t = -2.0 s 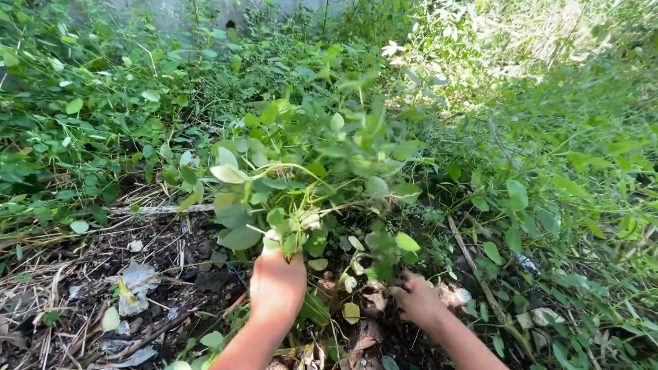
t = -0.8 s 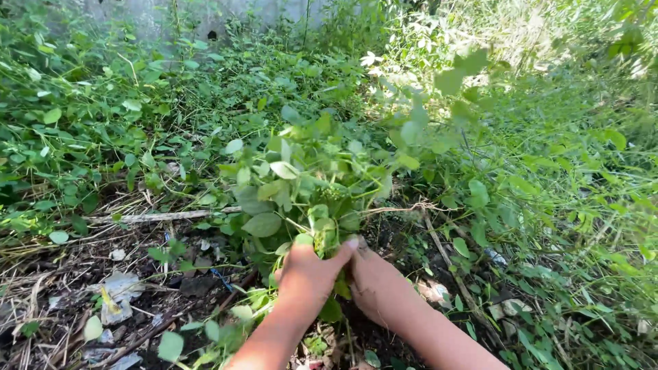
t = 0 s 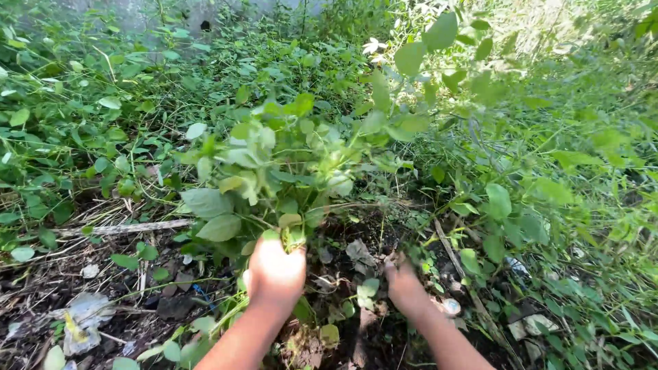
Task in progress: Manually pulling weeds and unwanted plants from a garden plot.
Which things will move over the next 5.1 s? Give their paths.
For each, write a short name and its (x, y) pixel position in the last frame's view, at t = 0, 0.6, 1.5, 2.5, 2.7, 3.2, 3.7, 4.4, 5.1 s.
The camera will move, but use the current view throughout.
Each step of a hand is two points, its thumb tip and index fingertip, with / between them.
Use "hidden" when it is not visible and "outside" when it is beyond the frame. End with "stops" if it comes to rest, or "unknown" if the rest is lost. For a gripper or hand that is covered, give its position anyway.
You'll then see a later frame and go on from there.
bundle of leafy weeds with long stems: (278, 185) (255, 194) (306, 198) (317, 212) (317, 218) (347, 223) (360, 222) (340, 210) (272, 198)
left hand: (300, 241)/(286, 239) (266, 259)/(249, 257) (331, 272)/(314, 255) (334, 288)/(320, 284) (332, 290)/(308, 283) (367, 294)/(351, 290) (385, 284)/(372, 283) (347, 278)/(335, 265) (275, 265)/(259, 270)
right hand: (389, 263)/(401, 253) (376, 257)/(396, 254) (399, 247)/(392, 232) (415, 314)/(406, 303) (418, 359)/(425, 327) (459, 364)/(434, 343) outside/(480, 363) (415, 291)/(409, 289) (285, 311)/(287, 308)

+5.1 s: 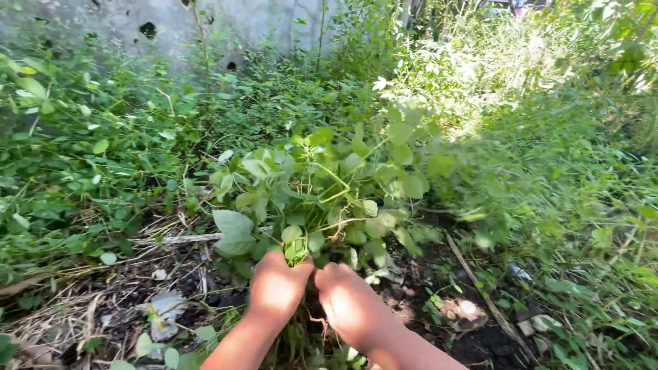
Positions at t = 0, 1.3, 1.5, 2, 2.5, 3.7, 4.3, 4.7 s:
bundle of leafy weeds with long stems: (308, 206) outside outside outside (8, 223) outside outside outside
crumpled white plastic wrapper: (164, 313) (164, 313) (164, 313) (131, 359) (148, 323) outside outside outside
left hand: (309, 260)/(294, 267) (40, 237)/(35, 237) (37, 271)/(36, 272) (46, 308)/(44, 315) (104, 281)/(109, 292) outside outside outside
right hand: (321, 294)/(322, 292) (239, 294)/(247, 289) (211, 298)/(227, 285) (166, 299)/(161, 318) (154, 261)/(157, 252) (7, 255)/(29, 251) outside outside

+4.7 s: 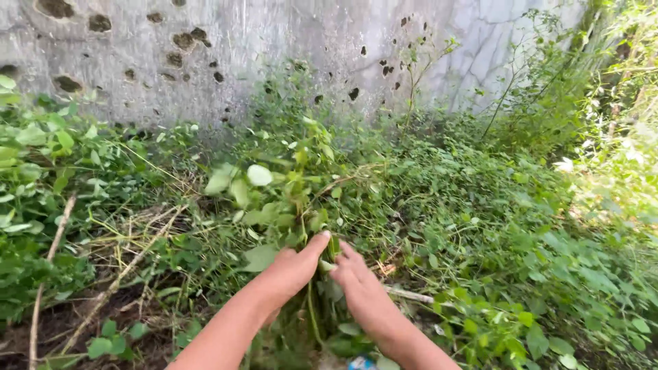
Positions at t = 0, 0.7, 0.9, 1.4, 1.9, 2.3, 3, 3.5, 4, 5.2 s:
bundle of leafy weeds with long stems: (308, 231) (136, 149) (82, 142) (44, 242) outside outside outside hidden hidden hidden
crumpled white plastic wrapper: (360, 364) (83, 226) (14, 222) outside outside hidden hidden hidden hidden hidden
left hand: (325, 234)/(324, 257) (154, 179)/(136, 166) (47, 182)/(31, 170) outside outside outside (159, 218)/(134, 186) (338, 235)/(319, 200) (500, 265)/(472, 224) (495, 275)/(502, 252)
right hand: (340, 265)/(338, 242) (203, 202)/(222, 182) (145, 189)/(160, 172) (83, 260)/(114, 257) (25, 255)/(87, 239) (15, 250)/(56, 215) (227, 222)/(243, 208) (399, 234)/(406, 221) (534, 265)/(533, 254) (499, 331)/(500, 315)

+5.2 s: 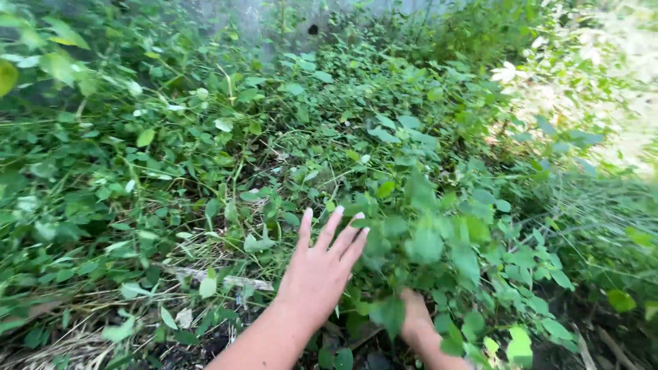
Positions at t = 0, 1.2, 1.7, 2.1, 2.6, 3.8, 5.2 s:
bunch of broad-leaved weeds: (416, 247) (371, 266) (299, 197) (302, 142) (291, 149) (338, 224) (285, 185)
pale dry stick: (242, 282) (242, 282) (242, 282) (242, 282) (244, 353) (241, 315) (241, 315)
left hand: (346, 274)/(361, 238) (331, 282)/(347, 226) (330, 209)/(320, 205) (304, 202)/(301, 233) (294, 221)/(290, 224) (302, 262)/(296, 264) (286, 252)/(292, 263)
right hand: (385, 310)/(391, 288) (383, 282)/(383, 272) (342, 256)/(326, 247) (338, 303)/(337, 303) (364, 364)/(349, 361) (369, 287)/(371, 293) (354, 293)/(348, 299)

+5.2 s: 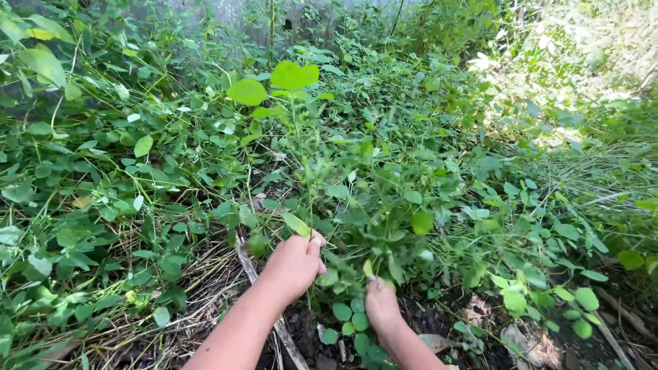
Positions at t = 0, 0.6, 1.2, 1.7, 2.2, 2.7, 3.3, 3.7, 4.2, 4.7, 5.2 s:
bunch of broad-leaved weeds: (306, 175) (322, 157) (289, 160) (291, 189) (305, 185) (318, 184) (338, 173) (315, 165) (296, 189) (304, 183) (344, 171)
left hand: (317, 241)/(322, 252) (339, 204)/(329, 225) (265, 206)/(264, 209) (253, 220)/(255, 206) (263, 220)/(259, 200) (273, 212)/(267, 195) (339, 198)/(336, 206) (288, 192)/(266, 175) (264, 213)/(258, 201) (269, 212)/(262, 197) (324, 209)/(306, 191)
right hand: (373, 276)/(366, 284) (375, 225)/(372, 220) (332, 279)/(330, 291) (298, 266)/(301, 262) (293, 273)/(283, 286) (315, 263)/(315, 283) (327, 227)/(331, 212) (326, 245)/(325, 232) (293, 251)/(304, 240) (314, 247)/(309, 262) (365, 209)/(364, 229)

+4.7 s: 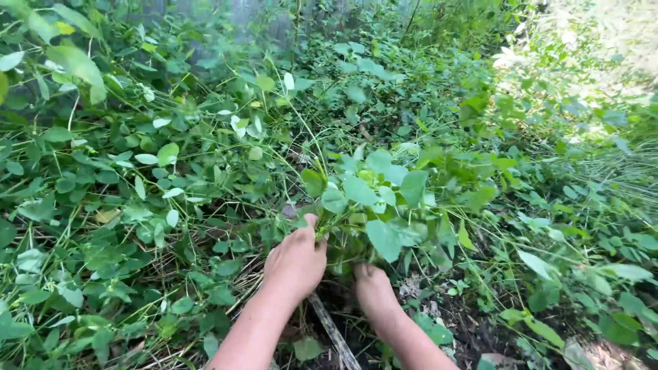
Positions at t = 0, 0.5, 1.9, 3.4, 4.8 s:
bunch of broad-leaved weeds: (360, 200) (407, 186) (410, 228) (432, 252) (426, 198)
left hand: (323, 235)/(310, 216) (389, 232)/(359, 208) (375, 274)/(360, 243) (402, 288)/(387, 254) (415, 244)/(383, 215)
right hand: (357, 266)/(351, 281) (434, 231)/(432, 254) outside/(392, 359) outside (501, 237)/(483, 243)

